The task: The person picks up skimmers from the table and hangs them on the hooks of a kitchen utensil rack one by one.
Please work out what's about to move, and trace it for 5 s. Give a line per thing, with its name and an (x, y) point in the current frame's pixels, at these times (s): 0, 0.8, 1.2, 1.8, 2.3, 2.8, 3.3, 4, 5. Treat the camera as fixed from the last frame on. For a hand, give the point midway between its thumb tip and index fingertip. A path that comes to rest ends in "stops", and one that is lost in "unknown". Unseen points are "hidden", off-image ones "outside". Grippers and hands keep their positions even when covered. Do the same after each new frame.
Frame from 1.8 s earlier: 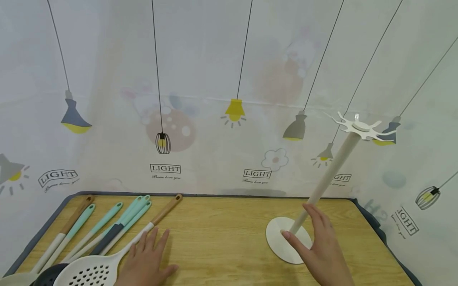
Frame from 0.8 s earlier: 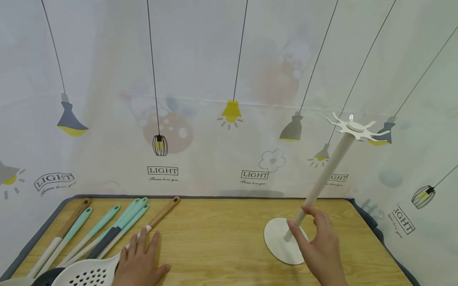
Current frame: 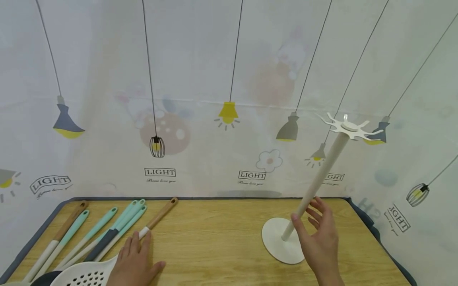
left hand: (163, 242) (158, 239) (156, 239) (156, 238) (155, 236) (151, 237) (146, 234) stops
right hand: (301, 201) (298, 198) (296, 196) (296, 195) (297, 195) (298, 193) (296, 193) (296, 194) (293, 200)

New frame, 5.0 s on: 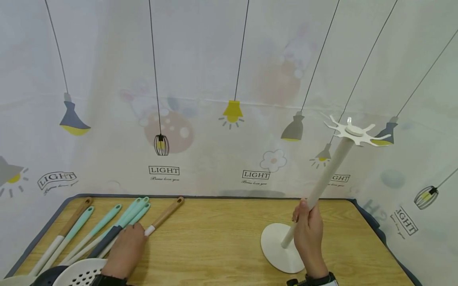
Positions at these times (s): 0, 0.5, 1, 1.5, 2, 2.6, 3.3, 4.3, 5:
white utensil rack: (314, 195) (310, 199) (305, 204) (295, 211) (286, 218) (281, 224) stops
white skimmer with wooden handle: (148, 232) (149, 232) (149, 233) (150, 234) (152, 234) (155, 236) (161, 237) (174, 238) (183, 239)
left hand: (150, 233) (150, 233) (150, 233) (151, 234) (153, 235) (156, 237) (162, 238) (179, 237) (191, 234)
right hand: (298, 200) (292, 206) (286, 213) (275, 223) (267, 231) (261, 235) stops

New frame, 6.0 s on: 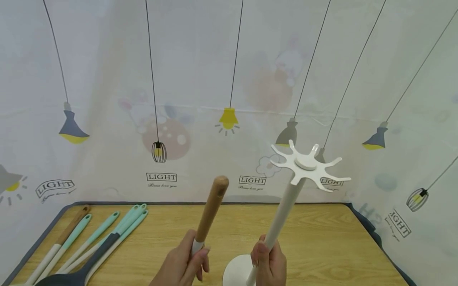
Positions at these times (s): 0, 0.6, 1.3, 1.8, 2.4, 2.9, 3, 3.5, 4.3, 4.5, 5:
white utensil rack: (276, 227) (275, 227) (275, 227) (274, 225) (265, 221) (260, 217) (259, 216) (258, 213) stops
white skimmer with wooden handle: (197, 248) (204, 251) (207, 240) (210, 237) (207, 231) (205, 226) (205, 225) (208, 218) (215, 214) (216, 214) (220, 213)
left hand: (209, 242) (216, 244) (218, 236) (221, 233) (218, 228) (216, 223) (216, 222) (219, 216) (227, 212) (228, 212) (232, 211)
right hand: (258, 238) (258, 238) (259, 237) (258, 234) (249, 230) (245, 227) (244, 225) stops

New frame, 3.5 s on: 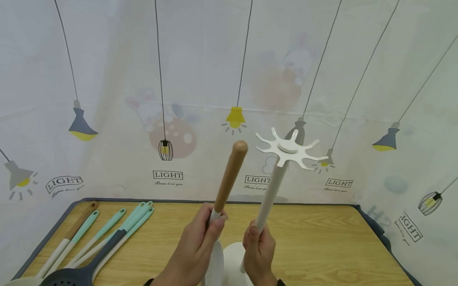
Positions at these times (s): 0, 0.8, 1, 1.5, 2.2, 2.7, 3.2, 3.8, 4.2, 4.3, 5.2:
white skimmer with wooden handle: (214, 218) (222, 214) (223, 213) (227, 212) (232, 213) (235, 216) (239, 219) stops
left hand: (225, 216) (233, 212) (235, 211) (239, 211) (244, 212) (246, 214) (250, 222) (247, 232) (247, 232) (247, 231) (236, 230)

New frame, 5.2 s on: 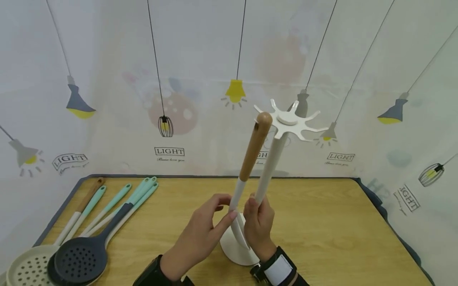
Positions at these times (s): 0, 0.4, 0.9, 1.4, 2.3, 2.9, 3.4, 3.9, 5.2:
dark skimmer with mint handle: (122, 211) (122, 211) (122, 211) (122, 211) (128, 206) (128, 207) (129, 207) (129, 206) (131, 199)
left hand: (237, 201) (213, 200) (170, 188) (146, 194) (131, 205) (129, 209) (130, 212) (129, 210) (133, 202)

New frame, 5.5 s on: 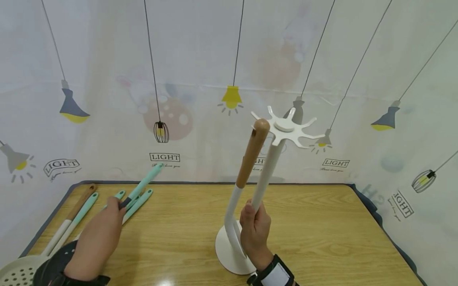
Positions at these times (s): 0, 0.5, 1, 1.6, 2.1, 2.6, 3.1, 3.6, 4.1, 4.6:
dark skimmer with mint handle: (125, 203) (125, 206) (127, 204) (135, 203) (134, 201) (133, 198) (148, 193) (162, 189) (175, 185) (188, 181)
left hand: (129, 207) (135, 212) (139, 203) (147, 197) (147, 192) (146, 186) (158, 181) (173, 178) (187, 176) (199, 173)

